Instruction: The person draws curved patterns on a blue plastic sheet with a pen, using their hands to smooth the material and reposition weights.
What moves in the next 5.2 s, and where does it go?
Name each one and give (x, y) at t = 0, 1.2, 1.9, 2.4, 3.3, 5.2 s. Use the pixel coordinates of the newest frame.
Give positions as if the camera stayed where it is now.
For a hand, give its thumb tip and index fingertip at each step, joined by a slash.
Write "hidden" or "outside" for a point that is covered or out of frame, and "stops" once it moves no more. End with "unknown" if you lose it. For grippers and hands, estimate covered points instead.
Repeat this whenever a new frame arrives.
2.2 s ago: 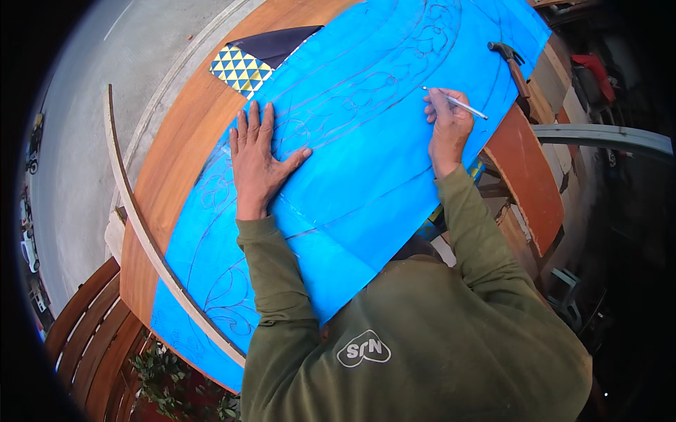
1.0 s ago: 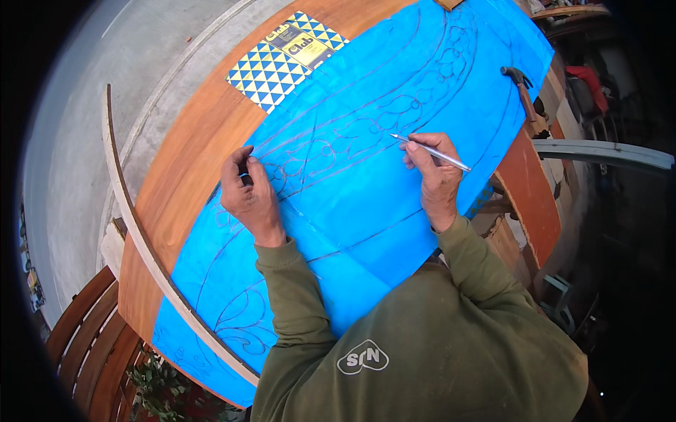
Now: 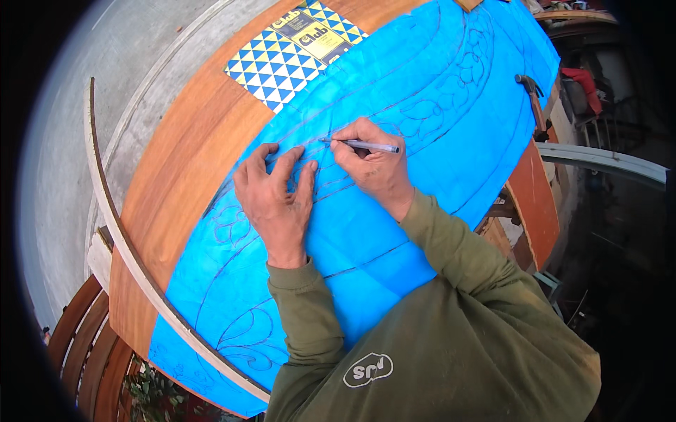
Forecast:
clear ballpoint pen: (360, 145) (353, 156) (487, 97) (449, 52) (300, 98) (327, 93)
left hand: (315, 166)/(300, 152) (313, 169)/(303, 146) (286, 153)/(280, 137) (258, 188)/(244, 176) (238, 208)/(206, 208) (236, 210)/(204, 208)
right hand: (337, 144)/(340, 141) (332, 149)/(334, 147) (474, 92)/(469, 90) (435, 59)/(427, 57) (308, 117)/(309, 118) (333, 112)/(332, 112)

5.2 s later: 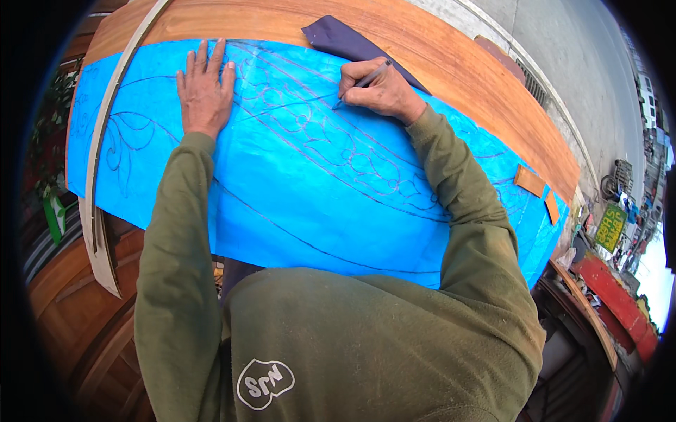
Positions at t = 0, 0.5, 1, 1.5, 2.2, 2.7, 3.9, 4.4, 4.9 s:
clear ballpoint pen: (361, 83) (370, 92) (383, 96) (397, 112) (409, 126) (425, 134) (421, 200) (408, 193) (452, 198)
right hand: (345, 95)/(346, 96) (356, 103)/(353, 103) (368, 115)/(370, 115) (381, 123)/(379, 123) (395, 136)/(395, 136) (412, 144)/(416, 146) (414, 182)/(414, 184) (403, 174)/(405, 176) (447, 179)/(449, 177)

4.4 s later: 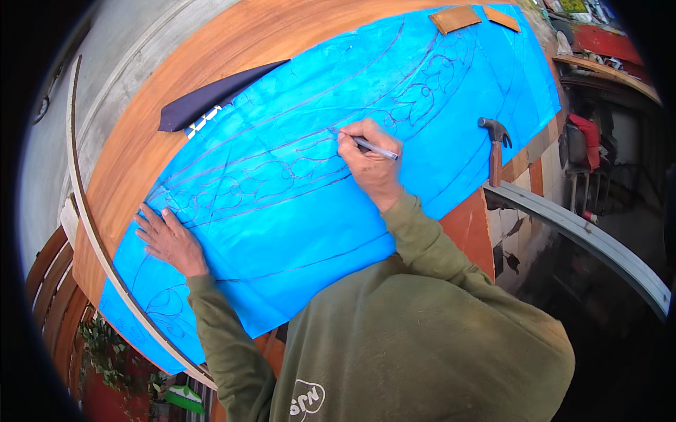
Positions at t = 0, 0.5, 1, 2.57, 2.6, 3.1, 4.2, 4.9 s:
clear ballpoint pen: (363, 143) (397, 111) (234, 93) (221, 96) (222, 93) (235, 95) (269, 79) (333, 124)
left hand: (164, 211)/(141, 205) (171, 203)/(145, 200) (174, 199)/(144, 202) (174, 198)/(144, 200) (175, 199)/(145, 201) (173, 200)/(142, 201) stops
right hand: (342, 135)/(346, 135) (376, 102)/(376, 98) (227, 117)/(228, 117) (222, 121)/(226, 120) (222, 119)/(226, 118) (235, 118)/(237, 118) (266, 105)/(270, 104) (308, 121)/(312, 118)

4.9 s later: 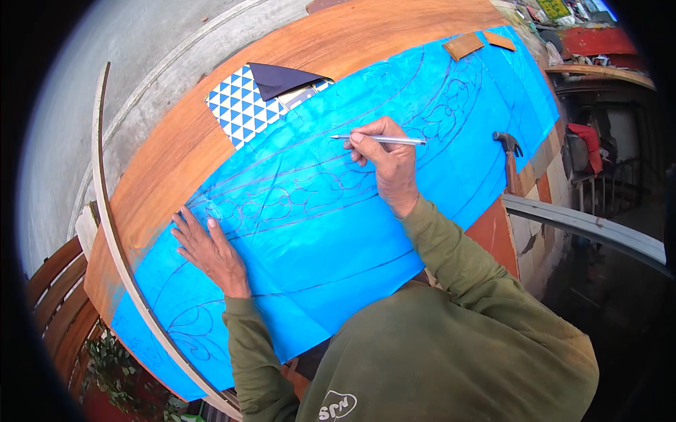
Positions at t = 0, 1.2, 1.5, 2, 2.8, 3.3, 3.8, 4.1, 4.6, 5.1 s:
clear ballpoint pen: (379, 139) (336, 162) (342, 162) (363, 147) (371, 150) (378, 139) (388, 139) (390, 137) (396, 133) (413, 130)
left hand: (211, 221)/(182, 209) (301, 182)/(302, 165) (302, 182)/(303, 165) (317, 186)/(308, 159) stops
right hand: (357, 137)/(360, 135) (316, 155)/(317, 155) (327, 150)/(330, 152) (343, 141)/(347, 143) (352, 140)/(353, 140) (359, 135)/(360, 137) (371, 129)/(371, 133) (373, 127)/(374, 130) (380, 121)/(381, 127) (398, 116)/(398, 118)

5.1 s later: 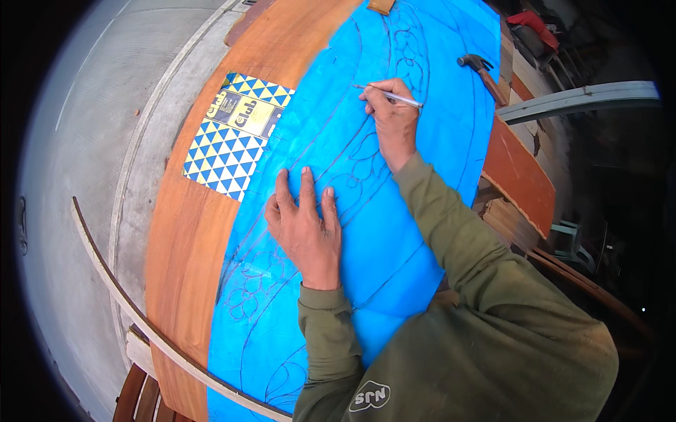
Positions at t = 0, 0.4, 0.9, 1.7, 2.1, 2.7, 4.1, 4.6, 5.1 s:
clear ballpoint pen: (388, 95) (385, 90) (369, 82) (431, 66) (516, 151) (470, 134) (405, 121) (408, 126) (407, 126)
left hand: (327, 191)/(308, 172) (300, 190)/(277, 168) (285, 305)/(259, 301) (286, 300)/(265, 296) (291, 298)/(266, 292) (315, 227)/(289, 219) (287, 137)/(254, 132) stops
right hand: (367, 89)/(368, 91) (366, 83)/(364, 84) (348, 79)/(349, 78) (417, 62)/(412, 64) (509, 145)/(503, 140) (461, 131)/(452, 128) (386, 130)/(389, 130) (389, 137)/(393, 137) (389, 136)/(393, 137)

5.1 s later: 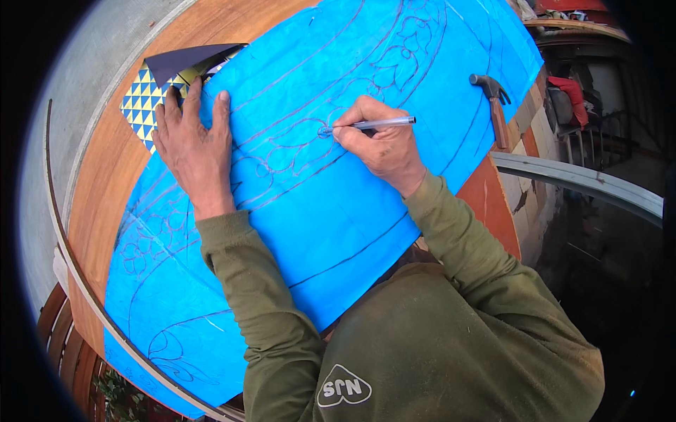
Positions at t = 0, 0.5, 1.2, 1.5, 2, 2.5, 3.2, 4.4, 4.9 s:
clear ballpoint pen: (368, 126) (386, 115) (351, 151) (353, 150) (347, 157) (347, 164) (351, 175) (381, 161) (377, 154)
left hand: (226, 95)/(196, 83) (228, 96)/(201, 106) (230, 94)/(193, 87) (228, 94)/(197, 78) unknown
right hand: (338, 130)/(343, 134) (354, 117)/(358, 120) (318, 153)/(323, 153) (321, 148)/(327, 149) (315, 156)/(320, 155) (317, 170)/(321, 170) (320, 177)/(324, 175) (349, 149)/(355, 153) (349, 141)/(353, 141)

